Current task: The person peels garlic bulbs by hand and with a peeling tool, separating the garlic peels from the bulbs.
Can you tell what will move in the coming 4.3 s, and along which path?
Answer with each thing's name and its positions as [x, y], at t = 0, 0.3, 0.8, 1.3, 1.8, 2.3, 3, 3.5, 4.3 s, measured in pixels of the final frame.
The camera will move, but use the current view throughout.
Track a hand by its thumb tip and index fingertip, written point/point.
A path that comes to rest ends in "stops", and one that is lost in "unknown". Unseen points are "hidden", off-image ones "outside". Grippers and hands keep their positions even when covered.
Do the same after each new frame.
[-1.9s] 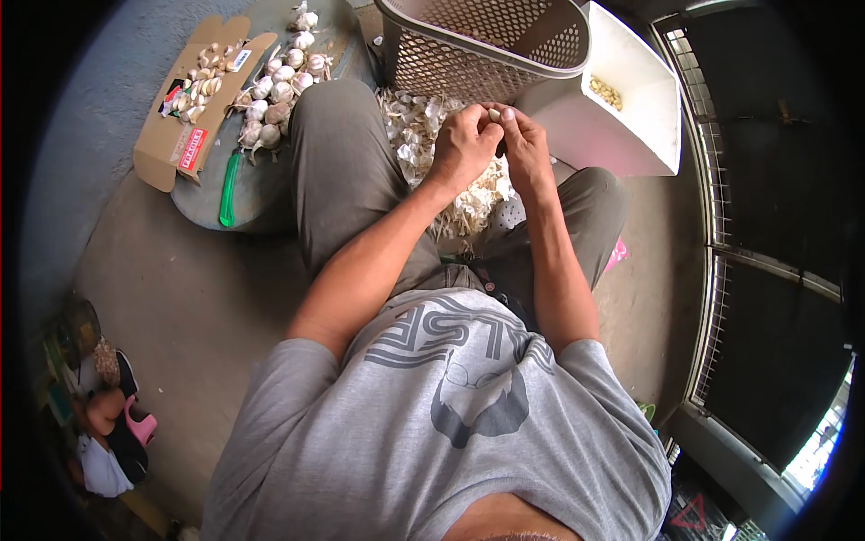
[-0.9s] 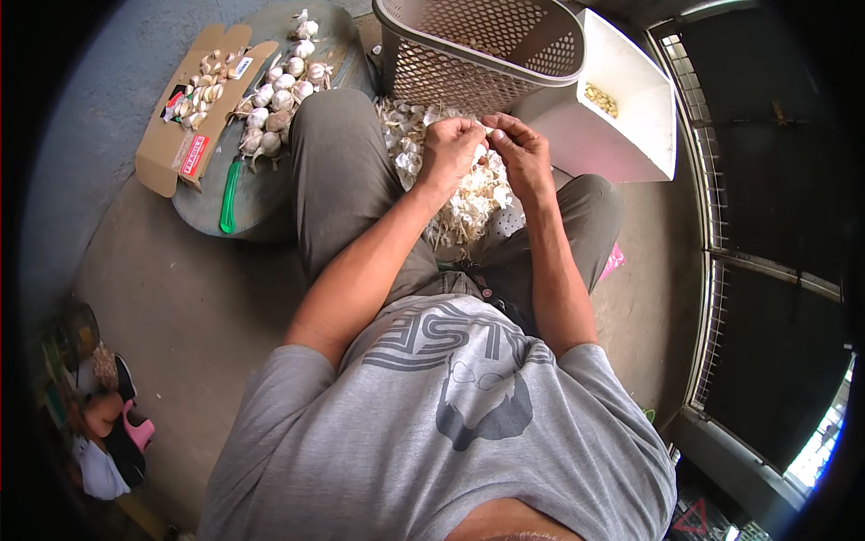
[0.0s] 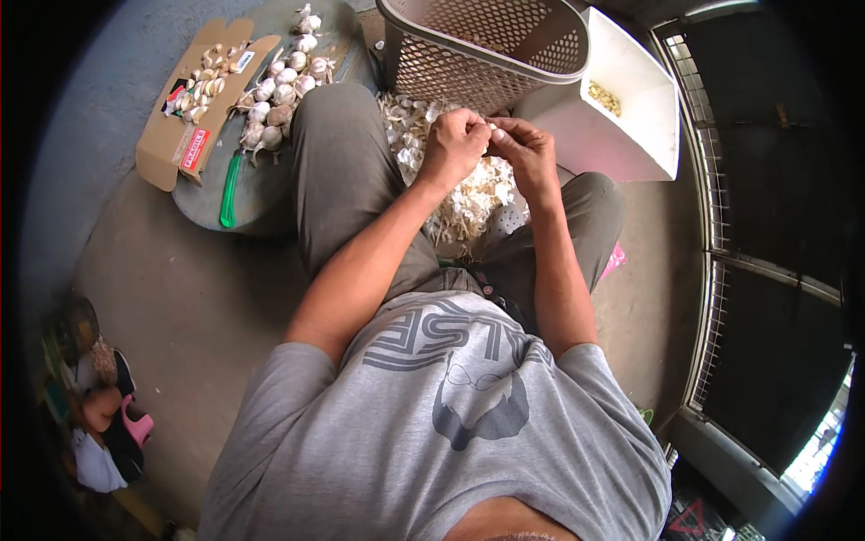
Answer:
garlic clove: [491, 127] [499, 123] [510, 120] [498, 124] [501, 131] [494, 130] [493, 129] [489, 129] [502, 123]
left hand: [485, 124]/[484, 133] [491, 134]/[485, 139] [498, 139]/[491, 138] [492, 136]/[485, 136] [495, 141]/[488, 138] [494, 126]/[490, 131] [492, 129]/[492, 134] [486, 128]/[486, 133] [492, 133]/[486, 132]
right hand: [494, 129]/[487, 125] [513, 118]/[498, 113] [523, 115]/[507, 112] [503, 121]/[491, 117] [498, 129]/[491, 123] [494, 134]/[488, 123] [492, 134]/[488, 128] [489, 136]/[486, 128] [506, 122]/[499, 115]

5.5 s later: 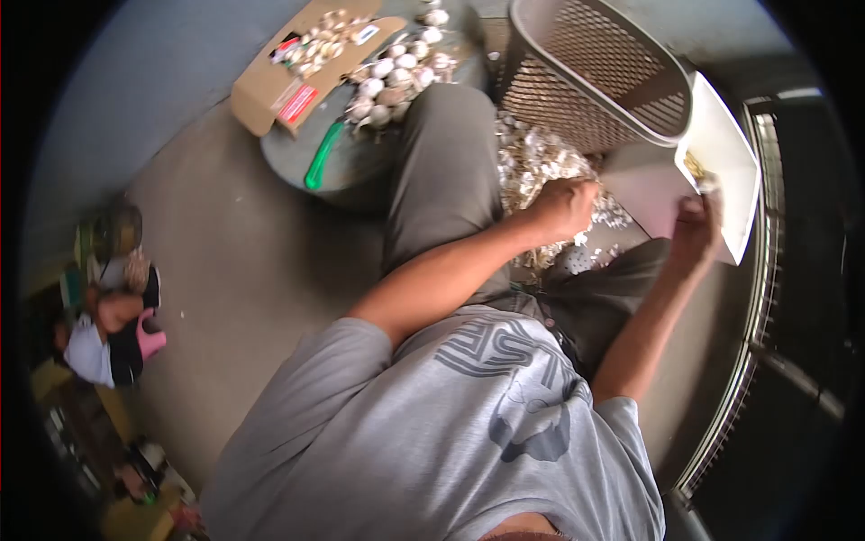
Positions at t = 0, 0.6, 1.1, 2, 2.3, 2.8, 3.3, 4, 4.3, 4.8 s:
green utility knife: [323, 154] [323, 154] [326, 141] [639, 204] [626, 184] [632, 165] [623, 164] [637, 188] [685, 131] [626, 142]
partly split garlic bulb: hidden hidden hidden [586, 174] [613, 167] [616, 167] [594, 175] [597, 157] [597, 149] [605, 138]
left hand: [587, 203]/[584, 202] [601, 229]/[597, 223] [615, 227]/[607, 224] [583, 153]/[597, 159] [612, 132]/[620, 157] [621, 143]/[624, 156] [599, 151]/[607, 163] [601, 130]/[603, 144] [600, 122]/[610, 137] [601, 110]/[616, 130]
right hand: [713, 202]/[708, 181] [326, 189]/[319, 171] [328, 173]/[326, 159] [635, 200]/[637, 191] [620, 180]/[622, 173] [613, 167]/[630, 171] [618, 160]/[613, 172] [628, 176]/[628, 167] [676, 106]/[681, 103] [608, 139]/[616, 136]

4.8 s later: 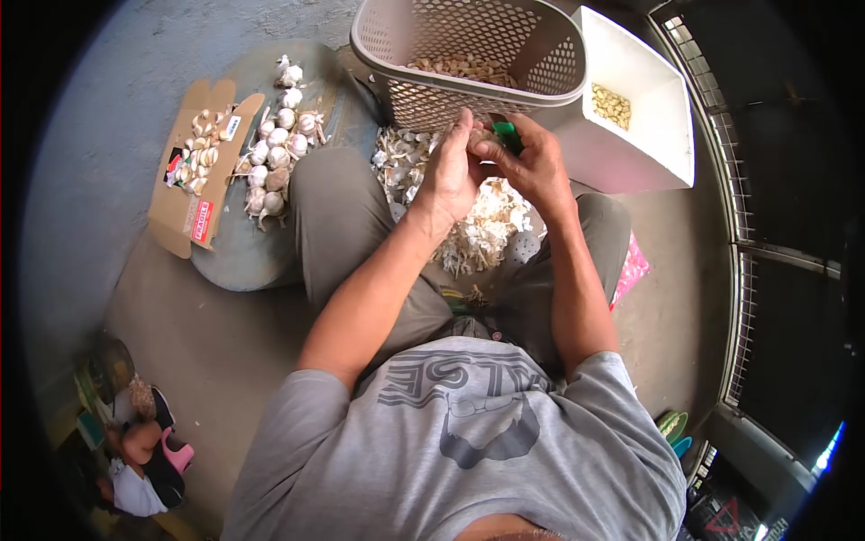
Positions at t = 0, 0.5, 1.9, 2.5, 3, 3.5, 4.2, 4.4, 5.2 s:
green utility knife: [504, 133] [502, 133] [496, 136] [522, 158] [556, 105] [493, 138] [526, 156] stops
partly split garlic bulb: [478, 139] [479, 145] [475, 158] [480, 153] [485, 145] [470, 144] [478, 154] hidden hidden
left hand: [461, 112]/[488, 124] [471, 115]/[486, 140] [459, 123]/[476, 142] [472, 124]/[480, 138] [480, 115]/[488, 133] [462, 116]/[466, 133] [490, 113]/[491, 127] [492, 121]/[492, 130] [500, 129]/[498, 134]
right hand: [478, 143]/[490, 132] [486, 132]/[494, 145] [473, 135]/[485, 139] [497, 136]/[499, 142] [523, 79]/[526, 76] [467, 142]/[483, 140] [511, 120]/[505, 119] [503, 121]/[498, 125] [497, 133]/[500, 128]

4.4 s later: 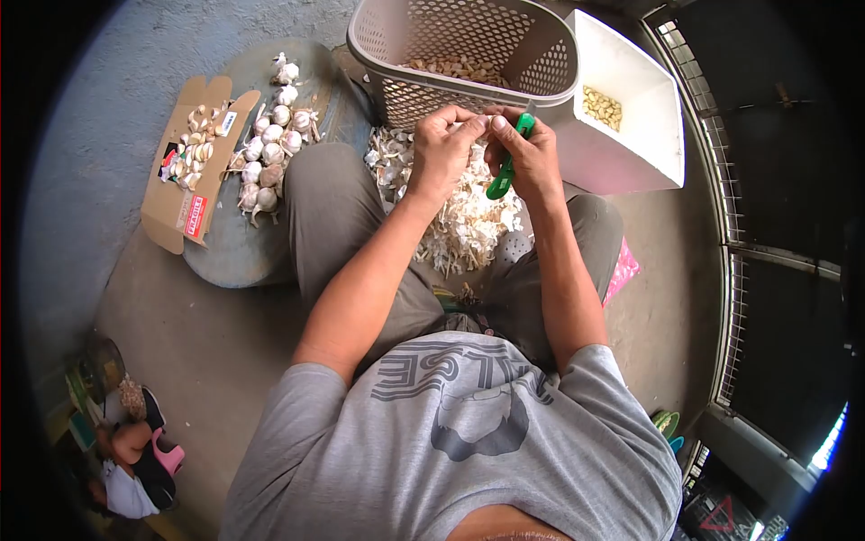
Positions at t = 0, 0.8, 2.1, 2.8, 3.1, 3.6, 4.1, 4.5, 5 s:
green utility knife: [512, 153] [517, 151] [513, 152] [532, 156] [549, 125] [538, 142] [499, 134] [554, 124] [496, 133]
garlic clove: [488, 123] [496, 130] [486, 129] [506, 137] [519, 51] hidden hidden hidden hidden
left hand: [484, 119]/[485, 127] [493, 127]/[490, 132] [486, 117]/[486, 125] [469, 107]/[470, 121] [470, 107]/[472, 122] [464, 105]/[473, 125] [467, 106]/[479, 129] [466, 109]/[487, 128] [458, 112]/[481, 117]
right hand: [496, 118]/[490, 122] [490, 130]/[493, 126] [482, 135]/[488, 136] [516, 133]/[518, 134] [534, 90]/[540, 77] [517, 124]/[513, 112] [473, 133]/[477, 114] [540, 91]/[541, 75] [473, 135]/[479, 123]

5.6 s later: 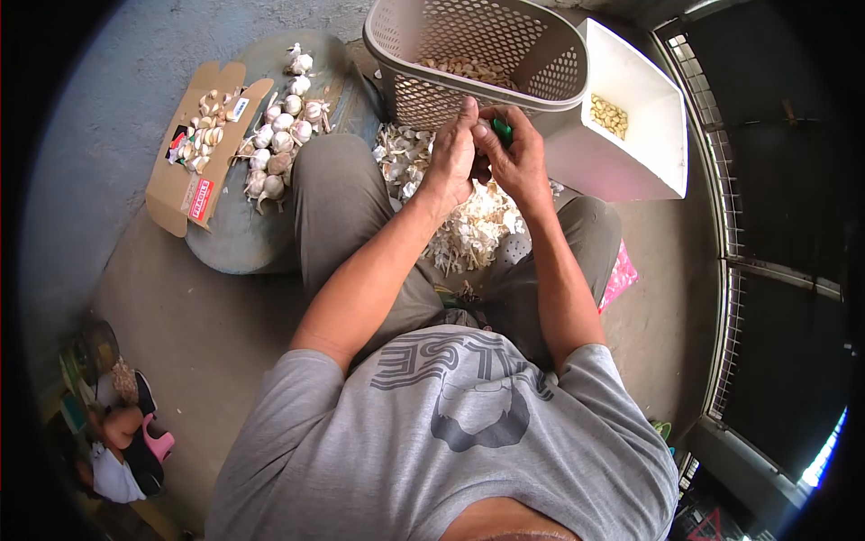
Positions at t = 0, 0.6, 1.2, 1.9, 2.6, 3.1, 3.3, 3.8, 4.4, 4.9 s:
green utility knife: [501, 130] [517, 139] [520, 150] [517, 144] [520, 159] [522, 152] [523, 154] [518, 161] stops
left hand: [469, 102]/[490, 130] [471, 104]/[486, 132] [494, 115]/[498, 127] [492, 119]/[493, 126] [487, 121]/[481, 127] [492, 126]/[489, 133] [494, 127]/[490, 135] [496, 123]/[496, 124] [492, 123]/[487, 127] [511, 139]/[507, 136]
right hand: [478, 128]/[482, 119] [512, 114]/[513, 99] [503, 122]/[496, 118] [491, 137]/[497, 129] [490, 144]/[491, 133] [487, 144]/[500, 141] [488, 143]/[499, 139] [502, 130]/[489, 127] [506, 128]/[505, 134] [520, 116]/[512, 129]

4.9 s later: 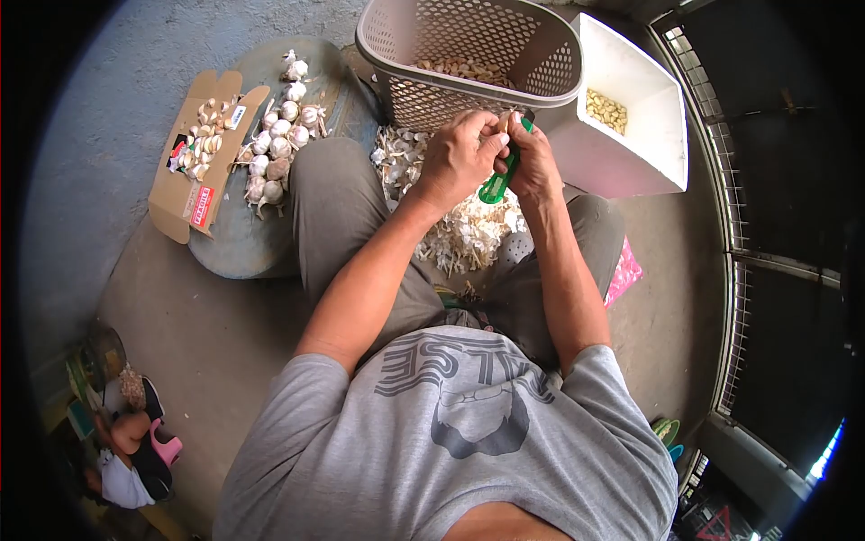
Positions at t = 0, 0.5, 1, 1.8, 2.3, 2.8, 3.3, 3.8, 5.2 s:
green utility knife: [508, 158] [526, 147] [408, 174] [305, 215] [514, 144] [516, 132] [506, 140] [520, 155] [518, 154]
left hand: [503, 136]/[499, 133] [496, 132]/[487, 147] [503, 144]/[501, 144] [532, 193]/[528, 188] [488, 111]/[504, 124] [486, 110]/[500, 123] [480, 117]/[493, 138] [485, 114]/[499, 118] [488, 110]/[498, 130]
right hand: [513, 113]/[505, 126] [523, 109]/[514, 111] [400, 186]/[390, 169] [286, 251]/[290, 231] [488, 140]/[500, 130] [487, 127]/[500, 123] [484, 131]/[490, 131] [505, 120]/[503, 124] [492, 125]/[507, 140]

